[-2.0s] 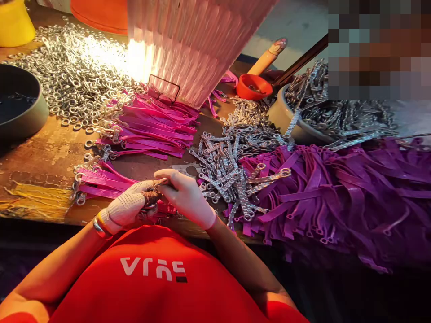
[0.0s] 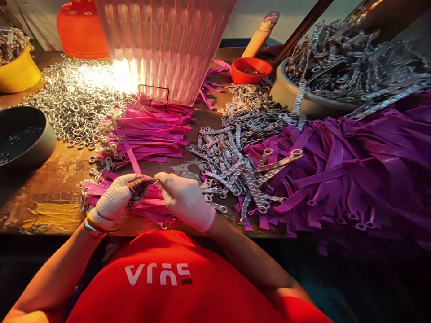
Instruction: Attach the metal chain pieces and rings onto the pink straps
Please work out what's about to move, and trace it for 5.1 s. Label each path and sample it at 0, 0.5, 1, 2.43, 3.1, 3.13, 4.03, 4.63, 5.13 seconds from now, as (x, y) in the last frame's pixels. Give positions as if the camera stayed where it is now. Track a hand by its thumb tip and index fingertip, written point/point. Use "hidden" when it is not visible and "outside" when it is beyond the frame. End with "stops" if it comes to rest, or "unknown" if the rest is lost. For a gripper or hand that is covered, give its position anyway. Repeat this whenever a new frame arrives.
pink strap with metal clasp: (134, 162) (157, 168) (159, 169) hidden hidden hidden hidden hidden hidden
metal chain piece: hidden hidden hidden (200, 147) hidden hidden (161, 197) (179, 179) (184, 167)
handful of small metal rings: hidden (140, 215) (143, 214) (125, 194) (151, 199) (153, 200) (143, 220) (158, 192) hidden
left hand: (151, 178)/(149, 190) (158, 193)/(153, 202) (157, 193)/(152, 204) (134, 176)/(139, 173) (161, 181)/(161, 184) (160, 181)/(160, 186) (157, 194)/(152, 209) (176, 169)/(174, 179) (175, 145)/(180, 142)
right hand: (162, 186)/(156, 181) (158, 193)/(150, 186) (157, 191)/(156, 190) (202, 154)/(202, 147) (157, 189)/(148, 188) (157, 188)/(148, 186) (163, 197)/(162, 194) (171, 183)/(177, 194) (187, 169)/(180, 163)

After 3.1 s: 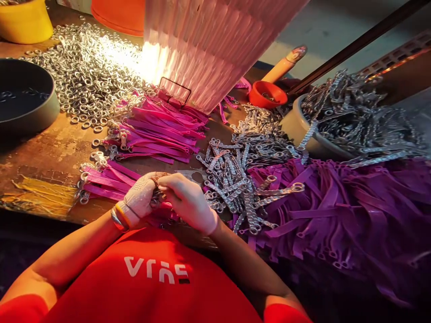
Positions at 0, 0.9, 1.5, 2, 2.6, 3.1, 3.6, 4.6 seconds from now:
pink strap with metal clasp: hidden hidden hidden (158, 136) (167, 163) (167, 168) (140, 178) hidden
metal chain piece: hidden (165, 198) (189, 184) (196, 173) (206, 189) (213, 201) (181, 187) hidden
handful of small metal rings: (156, 199) (144, 219) (166, 193) hidden hidden hidden hidden (154, 211)
left hand: (168, 182)/(167, 187) (165, 195)/(155, 209) (189, 173)/(184, 183) (187, 147)/(192, 146) (173, 197)/(164, 203) (164, 203)/(165, 209) unknown
right hand: (165, 188)/(156, 185) (168, 199)/(166, 195) (181, 187)/(182, 199) (199, 176)/(191, 167) (173, 188)/(168, 184) (168, 204)/(171, 199) (178, 198)/(191, 195) (166, 194)/(157, 181)

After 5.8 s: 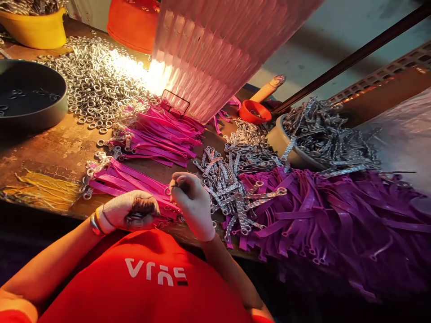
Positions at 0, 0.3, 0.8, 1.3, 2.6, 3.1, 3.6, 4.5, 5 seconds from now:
pink strap with metal clasp: hidden hidden hidden hidden (151, 146) (154, 152) (157, 156) (146, 166) hidden
metal chain piece: (171, 187) (162, 192) (159, 195) hidden hidden hidden hidden (181, 182) hidden
handful of small metal rings: (137, 217) (142, 214) (145, 213) hidden hidden hidden hidden hidden (145, 190)
left hand: (158, 204)/(156, 214) (156, 198)/(160, 196) (162, 196)/(155, 205) (171, 190)/(161, 202) (173, 166)/(165, 175) unknown
right hand: (172, 189)/(172, 183) (165, 192)/(160, 186) (159, 194)/(153, 194) (170, 194)/(169, 199) (177, 175)/(169, 169) unknown

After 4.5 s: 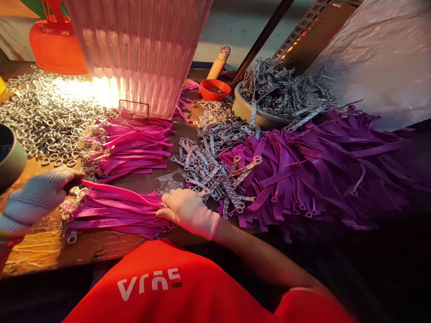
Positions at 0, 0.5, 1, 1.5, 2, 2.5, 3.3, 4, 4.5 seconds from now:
pink strap with metal clasp: hidden hidden hidden hidden hidden (134, 143) (144, 182) (134, 199) hidden
metal chain piece: hidden (179, 163) (186, 200) (146, 208) (164, 186) (173, 178) (194, 200) (159, 195) hidden
handful of small metal rings: hidden (124, 220) (133, 212) (142, 205) (149, 198) hidden hidden hidden (120, 214)
left hand: (78, 186)/(82, 181) (133, 195)/(142, 193) (141, 204)/(139, 200) (140, 206)/(138, 220) (160, 179)/(159, 185) (171, 143)/(171, 145) (154, 215)/(154, 221) (111, 208)/(120, 207) (121, 186)/(137, 192)
right hand: (159, 206)/(168, 199) (181, 167)/(179, 167) (139, 200)/(132, 197) (144, 209)/(143, 210) (163, 192)/(159, 189) (177, 179)/(169, 176) (155, 208)/(149, 200) (156, 210)/(163, 203) (174, 165)/(174, 162)

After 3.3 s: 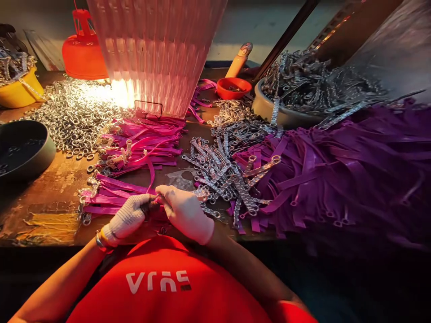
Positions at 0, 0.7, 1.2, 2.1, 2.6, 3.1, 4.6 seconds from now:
pink strap with metal clasp: (152, 174) (142, 190) hidden hidden hidden hidden hidden
metal chain piece: (200, 194) (167, 189) hidden hidden hidden hidden hidden
metal chain piece: hidden hidden hidden hidden (155, 201) (182, 203) hidden
handful of small metal rings: hidden hidden (128, 201) (140, 217) (142, 218) (145, 233) hidden
left hand: (160, 205)/(160, 211) (121, 195)/(129, 195) (131, 176)/(145, 184) (148, 202)/(155, 196) (145, 200)/(154, 204) (154, 207)/(155, 212) (153, 212)/(150, 222)
right hand: (161, 199)/(156, 192) (163, 202)/(170, 196) (184, 161)/(184, 158) (157, 204)/(146, 198) (157, 202)/(151, 195) (152, 213)/(146, 215) (154, 221)/(160, 226)

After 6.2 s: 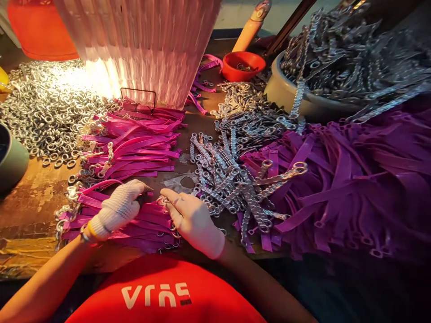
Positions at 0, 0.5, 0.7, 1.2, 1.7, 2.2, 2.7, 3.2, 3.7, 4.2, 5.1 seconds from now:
pink strap with metal clasp: (108, 183) (103, 203) (113, 201) (116, 205) (138, 206) hidden hidden hidden hidden hidden hidden
pink strap with metal clasp: hidden hidden hidden hidden hidden hidden hidden hidden hidden (113, 164) (116, 196)
metal chain piece: (164, 200) (177, 204) (182, 205) (196, 209) (166, 201) hidden hidden hidden hidden hidden hidden
metal chain piece: hidden hidden hidden hidden hidden hidden hidden hidden (179, 194) (161, 204) (142, 218)
handful of small metal rings: hidden hidden hidden hidden hidden (129, 234) (132, 252) hidden hidden hidden hidden
left hand: (143, 196)/(151, 195) (136, 209)/(134, 233) (148, 225)/(144, 232) (149, 220)/(148, 228) (127, 202)/(133, 194) (140, 208)/(146, 216) (144, 230)/(149, 236) (150, 241)/(143, 247) unknown
right hand: (166, 204)/(161, 192) (151, 217)/(148, 217) (154, 216)/(152, 217) (156, 218)/(156, 214) (159, 219)/(173, 210) (196, 145)/(194, 142) (158, 215)/(144, 207) (151, 237)/(159, 244) (178, 200)/(178, 206) (164, 205)/(154, 197) (143, 227)/(136, 210)

